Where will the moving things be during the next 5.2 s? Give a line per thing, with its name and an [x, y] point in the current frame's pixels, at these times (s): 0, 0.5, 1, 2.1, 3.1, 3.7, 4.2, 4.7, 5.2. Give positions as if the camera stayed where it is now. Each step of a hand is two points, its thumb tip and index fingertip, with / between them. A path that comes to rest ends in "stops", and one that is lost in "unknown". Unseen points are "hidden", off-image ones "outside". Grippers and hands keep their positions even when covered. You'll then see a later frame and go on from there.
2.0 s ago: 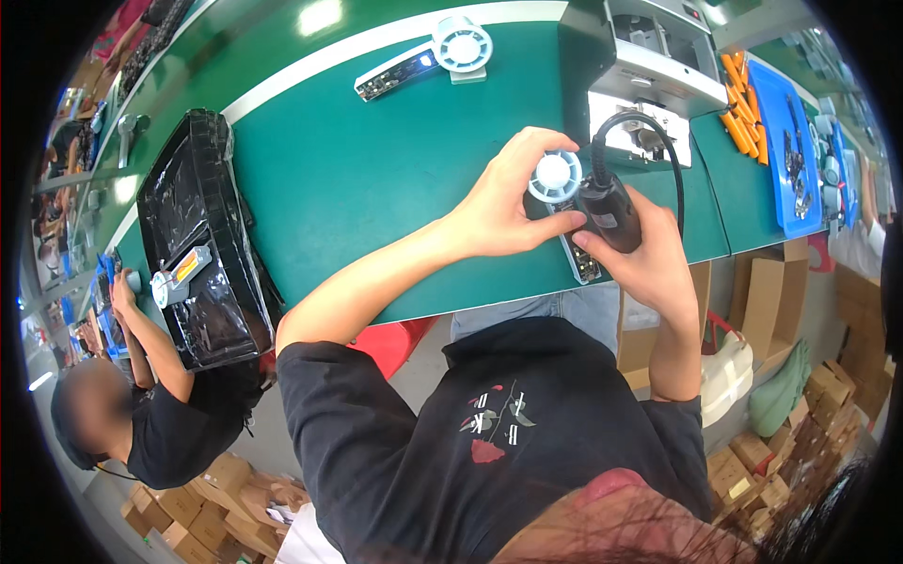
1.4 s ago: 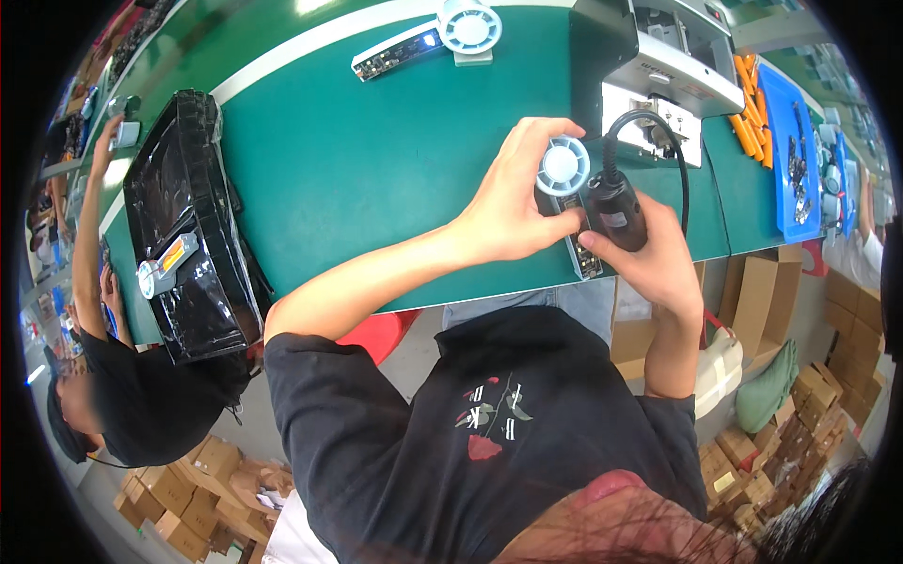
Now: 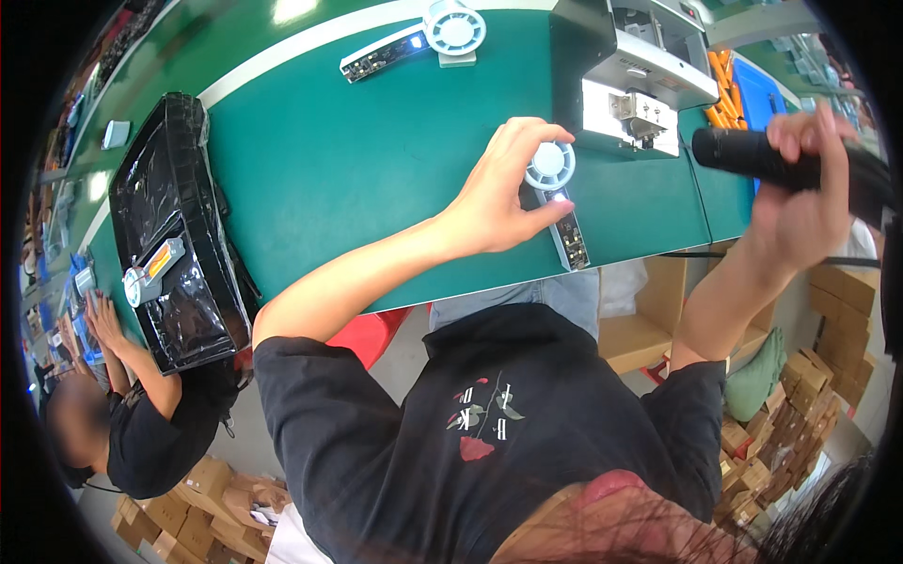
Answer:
black electric screwdriver: [793, 162] [764, 159] [721, 173] [713, 161] [748, 161] [764, 178] [728, 278] [725, 275] [709, 285]
light blue handheld fan: [557, 197] [560, 199] [561, 199] [561, 199] [560, 200] [552, 173] stops
right hand: [816, 118]/[810, 123] [755, 100]/[763, 97] [690, 112]/[715, 104] [672, 107]/[701, 94] [748, 111]/[754, 93] [755, 120]/[769, 133] [735, 250]/[758, 240] [732, 247]/[755, 237] [685, 255]/[736, 262]

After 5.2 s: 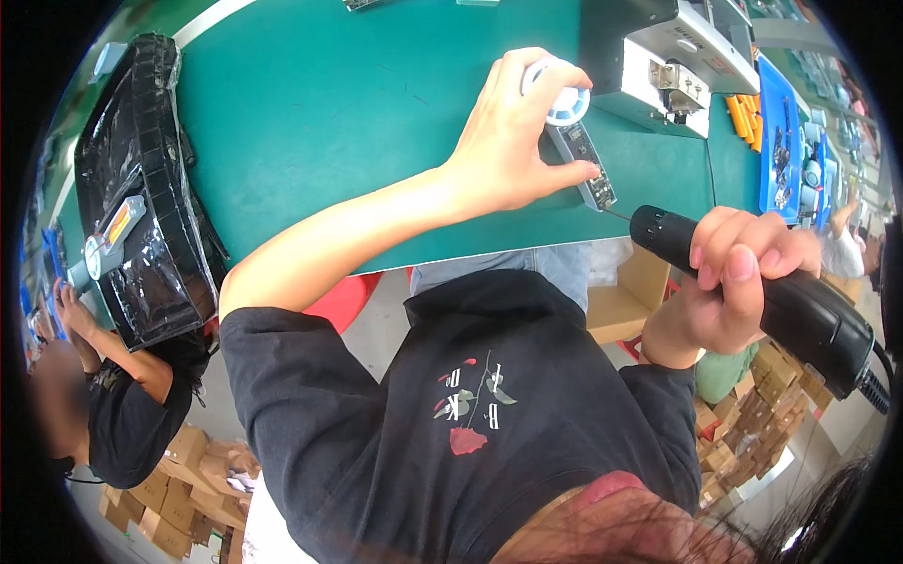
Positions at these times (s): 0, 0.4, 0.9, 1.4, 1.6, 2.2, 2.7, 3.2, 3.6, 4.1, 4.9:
black electric screwdriver: [751, 282] [742, 292] [822, 139] [813, 202] [822, 133] [781, 251] [772, 255] [763, 264] [766, 268] [821, 118] [753, 133]
right hand: [733, 247]/[776, 262] [724, 273]/[770, 270] [832, 86]/[840, 98] [834, 149]/[845, 162] unknown

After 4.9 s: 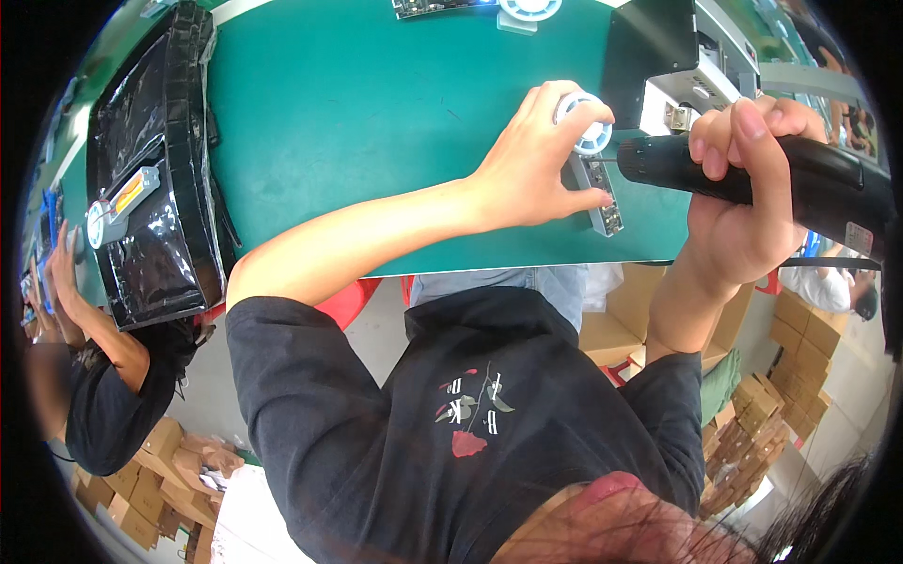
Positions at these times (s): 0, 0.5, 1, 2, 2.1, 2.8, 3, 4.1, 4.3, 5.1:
black electric screwdriver: [755, 176] [748, 178] [722, 227] [670, 234] [671, 234] [667, 229] [668, 229] [680, 244] [682, 247] [821, 168]
light blue handheld fan: [591, 165] [591, 164] [591, 159] outside outside outside outside hidden hidden hidden
light blue handheld fan: outside outside outside outside outside outside hidden [565, 150] [561, 149] [561, 159]
left hand: [599, 197]/[610, 121] [599, 197]/[612, 120] [593, 237]/[619, 208] outside outside outside unknown
right hand: [741, 113]/[762, 110] [711, 116]/[751, 117] [685, 222]/[703, 207] [651, 215]/[657, 211] [652, 216]/[657, 211] [653, 212]/[662, 202] [654, 212]/[661, 202] [666, 226]/[668, 214] [666, 229]/[669, 210] [819, 120]/[821, 131]

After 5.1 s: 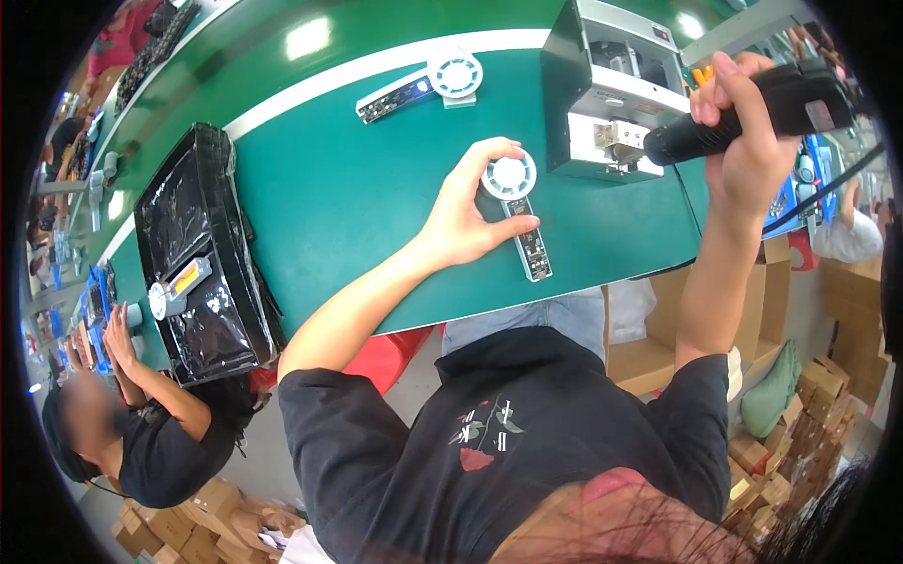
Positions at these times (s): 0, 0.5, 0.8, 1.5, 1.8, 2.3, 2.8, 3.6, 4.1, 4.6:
black electric screwdriver: [745, 116] [655, 145] [633, 139] [636, 135] [629, 146] [636, 166] [659, 162] [745, 114] [690, 227] [667, 229]
light blue handheld fan: [518, 207] [518, 210] [518, 210] [521, 209] [522, 208] [521, 209] [520, 209] [505, 179] stops
left hand: [529, 224]/[521, 157] [534, 224]/[527, 158] [536, 226]/[531, 160] [537, 226]/[535, 164] [537, 225]/[536, 162] [537, 226]/[535, 166] [534, 224]/[530, 160] [524, 198]/[491, 126] stops
right hand: [722, 66]/[731, 77] [609, 87]/[627, 87] [590, 85]/[610, 82] [590, 87]/[610, 83] [588, 109]/[606, 91] [569, 155]/[606, 132] [545, 196]/[577, 174] [714, 62]/[726, 73] [657, 177]/[685, 174] [587, 205]/[629, 189]

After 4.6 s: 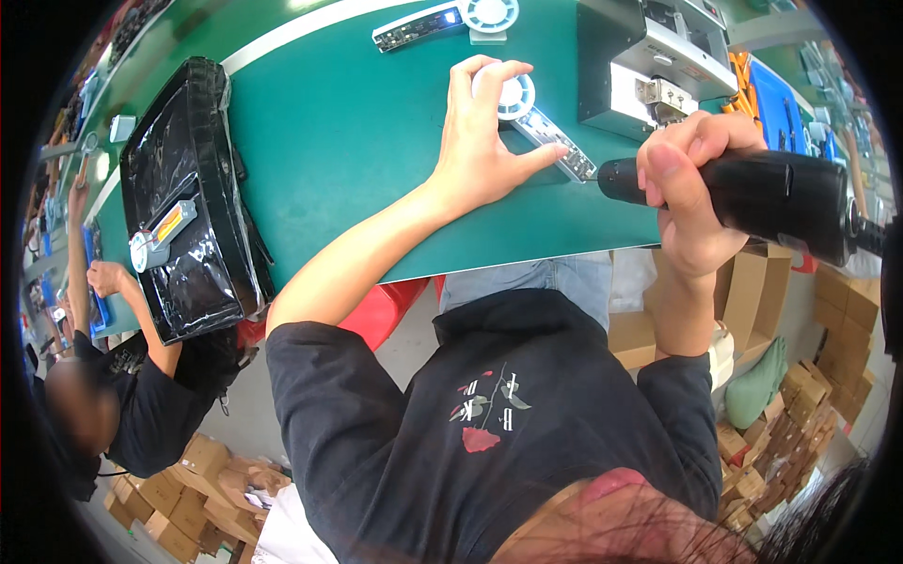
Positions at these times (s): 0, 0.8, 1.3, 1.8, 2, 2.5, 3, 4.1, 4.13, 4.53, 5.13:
black electric screwdriver: [727, 190] [797, 115] [756, 161] [748, 159] [745, 151] [739, 170] [803, 136] [692, 69] [692, 70] [680, 80] [754, 181]
light blue handheld fan: [538, 125] [534, 124] [532, 123] [534, 122] [531, 120] [536, 127] [543, 134] [556, 141] stops
left hand: [553, 150]/[526, 68] [553, 147]/[526, 69] [552, 146]/[528, 72] [553, 147]/[529, 72] [552, 145]/[528, 69] [553, 154]/[534, 78] [553, 153]/[538, 82] [562, 155]/[547, 83] [562, 154]/[547, 83] [562, 154]/[546, 79] [559, 177]/[565, 145]
right hand: [644, 151]/[689, 142] [780, 60]/[792, 79] [725, 114]/[749, 108] [696, 117]/[730, 112] [698, 131]/[728, 111] [701, 199]/[745, 171] [822, 96]/[821, 91] [611, 30]/[637, 20] [610, 31]/[636, 21] [581, 55]/[622, 43] [741, 148]/[749, 132]

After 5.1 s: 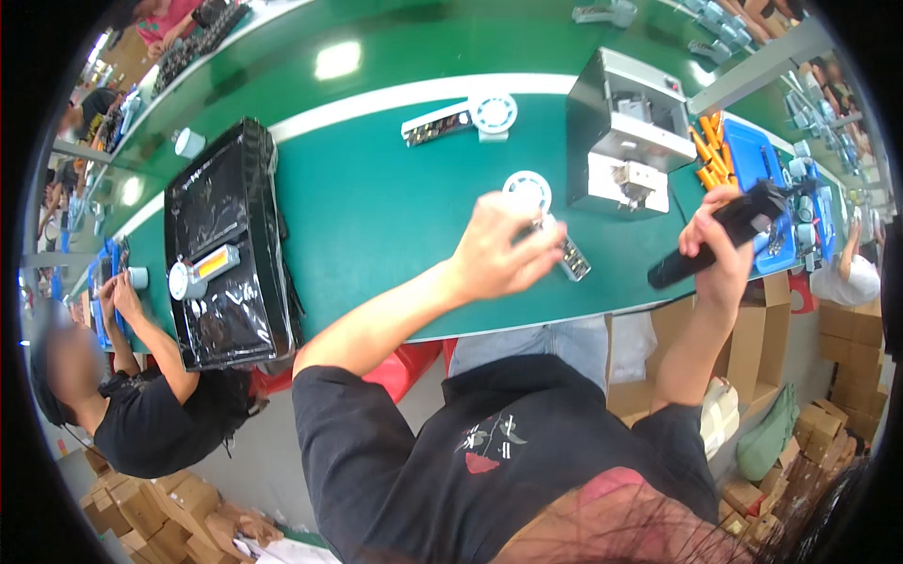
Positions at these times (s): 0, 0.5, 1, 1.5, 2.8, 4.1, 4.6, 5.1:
black electric screwdriver: [717, 235] [672, 238] [672, 240] [671, 239] [667, 227] [684, 241] [686, 247] hidden
light blue handheld fan: [545, 223] [520, 227] [423, 101] [490, 166] [475, 159] [466, 111] [468, 110] [473, 107]
left hand: [553, 254]/[556, 226] [549, 266]/[543, 239] [427, 171]/[437, 156] [445, 176]/[447, 165] [478, 144]/[475, 133] [465, 121]/[465, 105] [466, 132]/[460, 103] [478, 125]/[464, 98]
right hand: [702, 210]/[710, 193] [670, 216]/[684, 203] [670, 220]/[688, 203] [673, 220]/[683, 209] [665, 207]/[684, 191] [685, 210]/[692, 209] [689, 218]/[690, 216] [681, 209]/[685, 206]

